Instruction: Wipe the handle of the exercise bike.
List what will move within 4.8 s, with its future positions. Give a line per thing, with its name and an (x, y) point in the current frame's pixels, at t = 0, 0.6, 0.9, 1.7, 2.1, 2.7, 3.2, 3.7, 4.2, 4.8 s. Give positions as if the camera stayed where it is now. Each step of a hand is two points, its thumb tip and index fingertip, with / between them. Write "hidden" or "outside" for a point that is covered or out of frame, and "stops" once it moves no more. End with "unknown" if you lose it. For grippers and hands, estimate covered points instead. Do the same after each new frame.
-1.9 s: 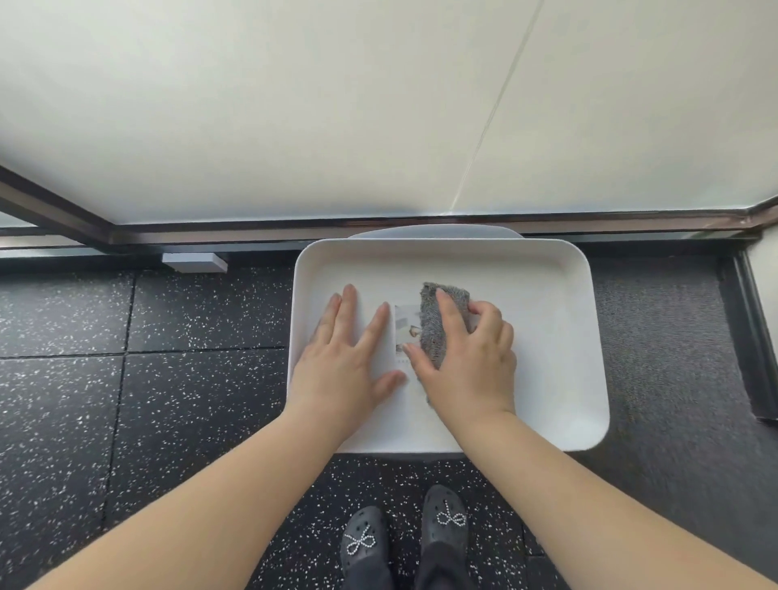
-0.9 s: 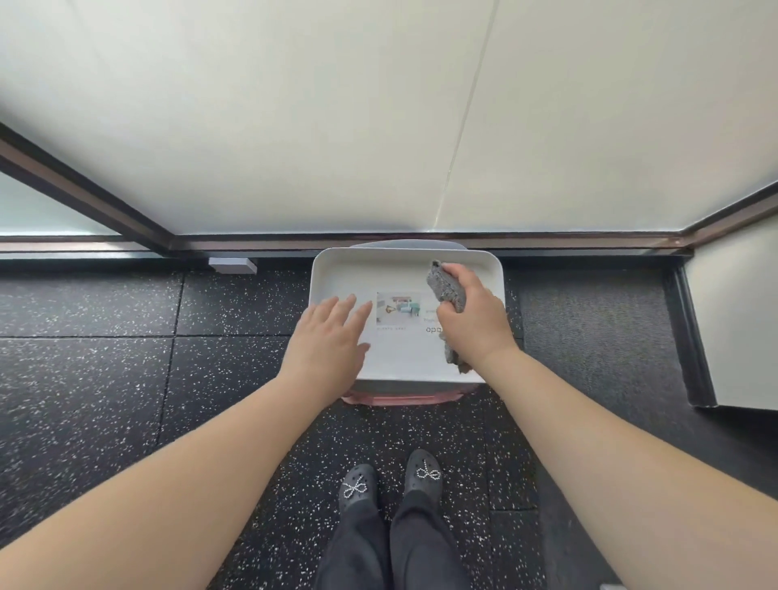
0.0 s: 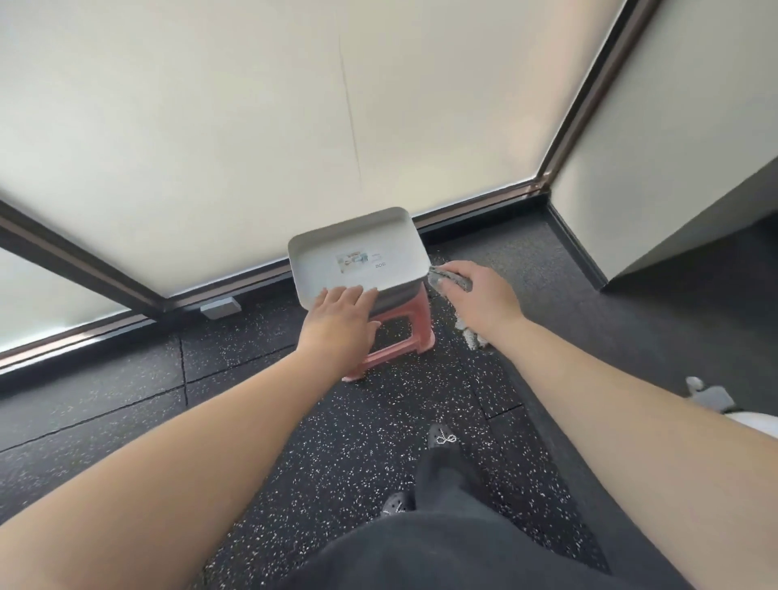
gray cleaning cloth: (459, 302) (631, 448) outside outside hidden hidden hidden hidden hidden hidden
left hand: (379, 315)/(374, 280) (504, 433)/(500, 388) (653, 508)/(653, 448) outside outside outside outside outside outside outside
right hand: (437, 275)/(438, 269) (617, 424)/(608, 393) outside outside unknown

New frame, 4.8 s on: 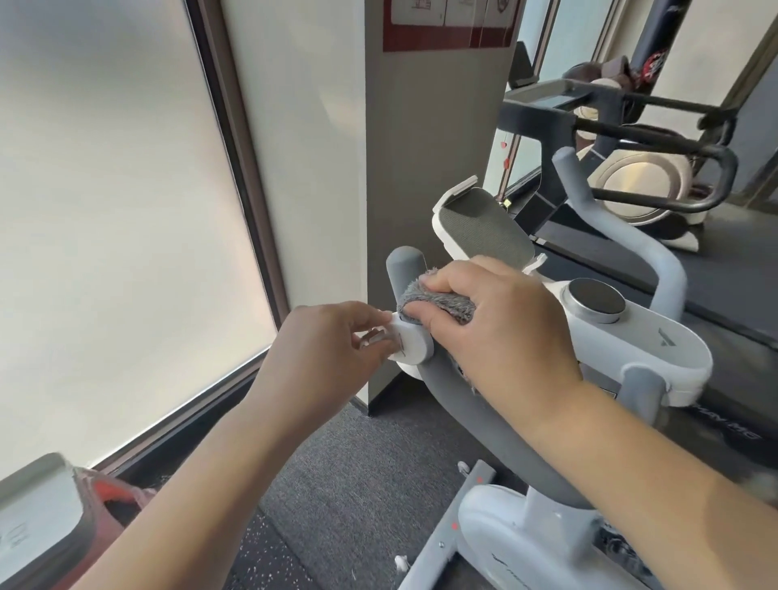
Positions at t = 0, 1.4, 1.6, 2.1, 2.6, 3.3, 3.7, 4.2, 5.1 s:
gray cleaning cloth: (442, 305) (507, 423) (537, 442) (605, 483) (645, 479) (659, 415) (663, 395) (680, 385) (457, 294)
left hand: (400, 337)/(397, 315) (434, 389)/(395, 315) (458, 406)/(403, 333) (519, 443)/(426, 359) (537, 447)/(449, 374) (542, 452)/(474, 374) (540, 453)/(469, 376) (549, 455)/(451, 361) (454, 385)/(413, 308)
right hand: (407, 304)/(419, 288) (483, 435)/(476, 410) (517, 457)/(505, 428) (589, 499)/(574, 471) (654, 482)/(619, 462) (663, 409)/(640, 390) (675, 388)/(652, 371) (641, 346)/(641, 333) (420, 241)/(401, 242)

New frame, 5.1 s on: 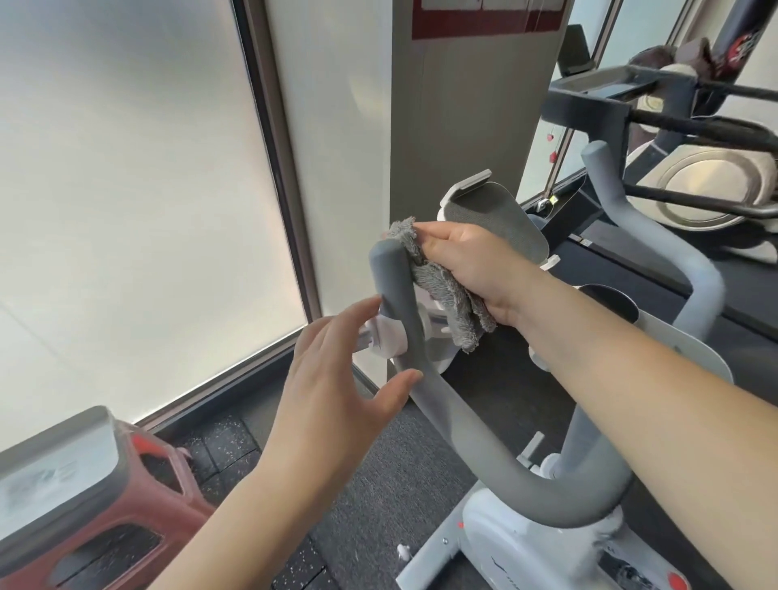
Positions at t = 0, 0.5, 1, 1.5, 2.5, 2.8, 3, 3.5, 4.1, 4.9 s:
gray cleaning cloth: (445, 290) (466, 283) (447, 285) (460, 340) (471, 390) (482, 391) (492, 397) (523, 411) (582, 451) (621, 459)
left hand: (419, 381)/(388, 300) (415, 375)/(385, 300) (414, 378)/(386, 298) (414, 375)/(381, 300) (409, 370)/(381, 302) (411, 370)/(381, 302) (418, 375)/(385, 307) (454, 407)/(439, 351) (484, 430)/(468, 375) (505, 446)/(491, 413)
right hand: (409, 234)/(392, 234) (436, 229)/(423, 224) (413, 226)/(397, 240) (428, 292)/(412, 277) (432, 351)/(440, 333) (433, 356)/(444, 349) (449, 377)/(452, 357) (488, 407)/(460, 370) (536, 454)/(514, 430) (591, 454)/(550, 453)

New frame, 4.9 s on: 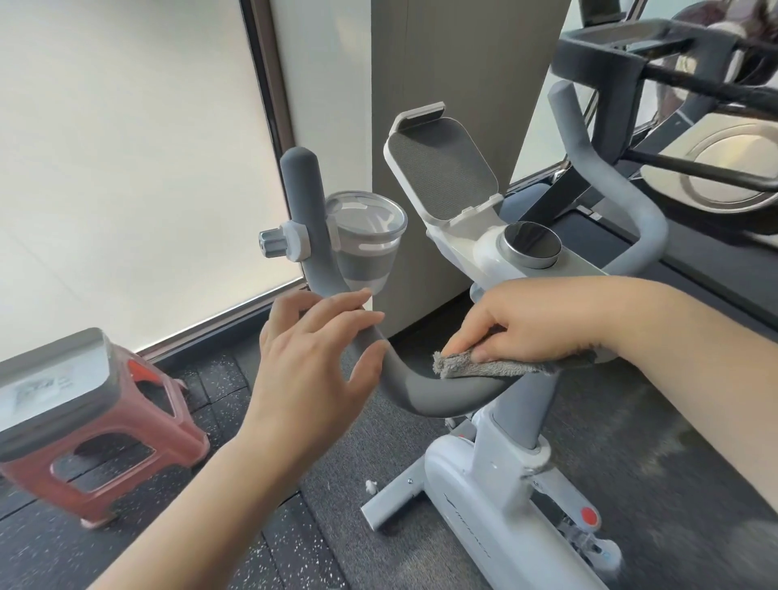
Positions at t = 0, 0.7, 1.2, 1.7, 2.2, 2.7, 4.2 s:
gray cleaning cloth: (492, 365) (530, 325) (561, 347) (583, 444) (564, 406) (566, 401) (455, 469)
left hand: (379, 340)/(380, 316) (379, 337)/(379, 317) (388, 343)/(386, 321) (493, 406)/(488, 359) (492, 407)/(491, 364) (494, 406)/(491, 366) (380, 349)/(387, 327)
right hand: (466, 359)/(433, 358) (518, 317)/(518, 322) (540, 305)/(524, 287) (576, 395)/(558, 395) (552, 382)/(541, 375) (558, 343)/(531, 346) (476, 403)/(463, 409)

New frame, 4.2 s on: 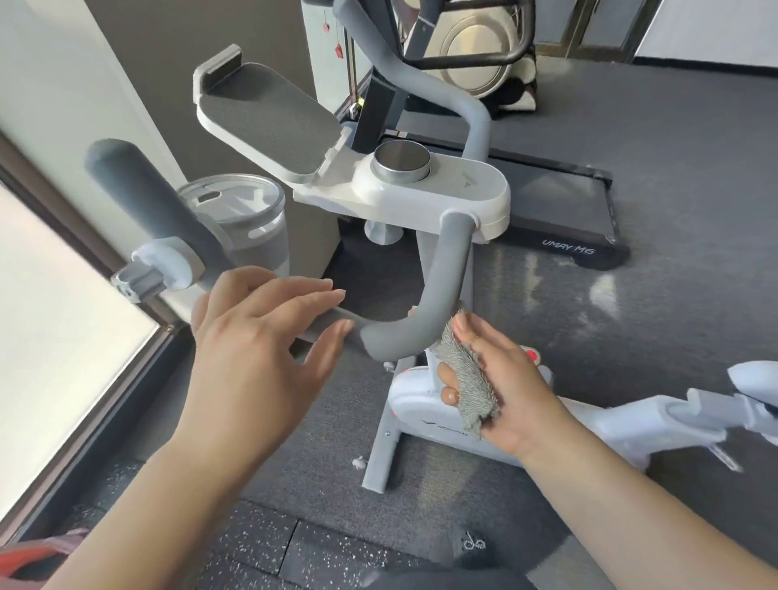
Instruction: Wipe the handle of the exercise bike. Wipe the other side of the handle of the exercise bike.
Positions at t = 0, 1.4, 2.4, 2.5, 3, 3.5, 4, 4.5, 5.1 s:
gray cleaning cloth: (467, 377) (259, 390) (229, 387) (260, 398) (370, 429) (454, 393) (462, 426) outside outside
left hand: (346, 319)/(337, 296) (170, 303)/(186, 270) (147, 284)/(178, 259) (179, 298)/(209, 270) (299, 340)/(318, 305) (312, 337)/(328, 304) (346, 432)/(349, 383) (360, 552)/(367, 504) outside
right hand: (448, 315)/(444, 325) (287, 319)/(268, 330) (239, 314)/(224, 330) (266, 324)/(251, 337) (362, 368)/(353, 358) (437, 331)/(435, 343) (432, 389)/(438, 350) (432, 583)/(454, 519) outside

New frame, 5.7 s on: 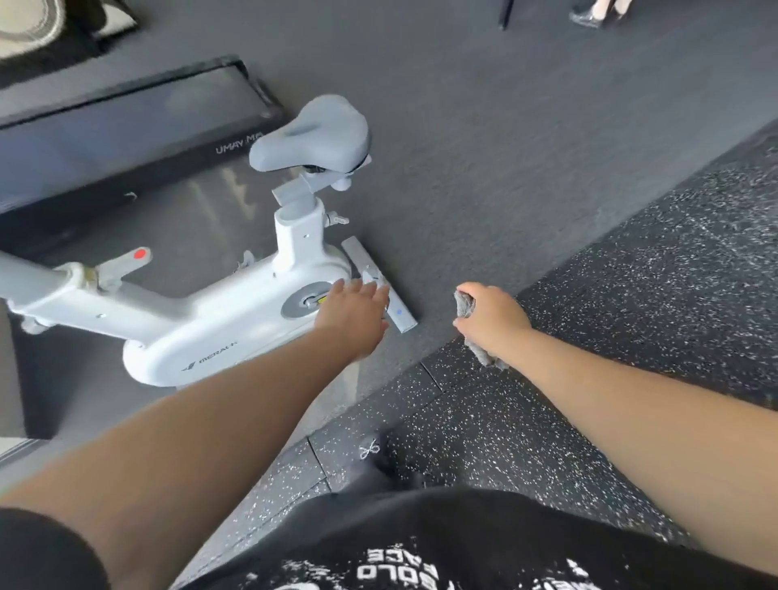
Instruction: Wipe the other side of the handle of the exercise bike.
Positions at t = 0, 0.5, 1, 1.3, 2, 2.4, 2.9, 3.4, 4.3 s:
gray cleaning cloth: (472, 328) (481, 221) (499, 135) (509, 95) (413, 38) (362, 21) (292, 3) (201, 30) (12, 54)
left hand: (388, 315)/(386, 277) (412, 195)/(414, 160) (431, 112)/(428, 82) (436, 70)/(426, 41) (337, 12)/(316, 3) (289, 6)/(267, 4) outside/(216, 4) (142, 46)/(112, 47) outside
right hand: (459, 317)/(460, 287) (476, 213)/(473, 192) (494, 128)/(488, 113) (502, 86)/(493, 76) (404, 31)/(394, 22) (355, 16)/(342, 13) (286, 1)/(270, 0) (194, 26)/(176, 30) (4, 53)/outside

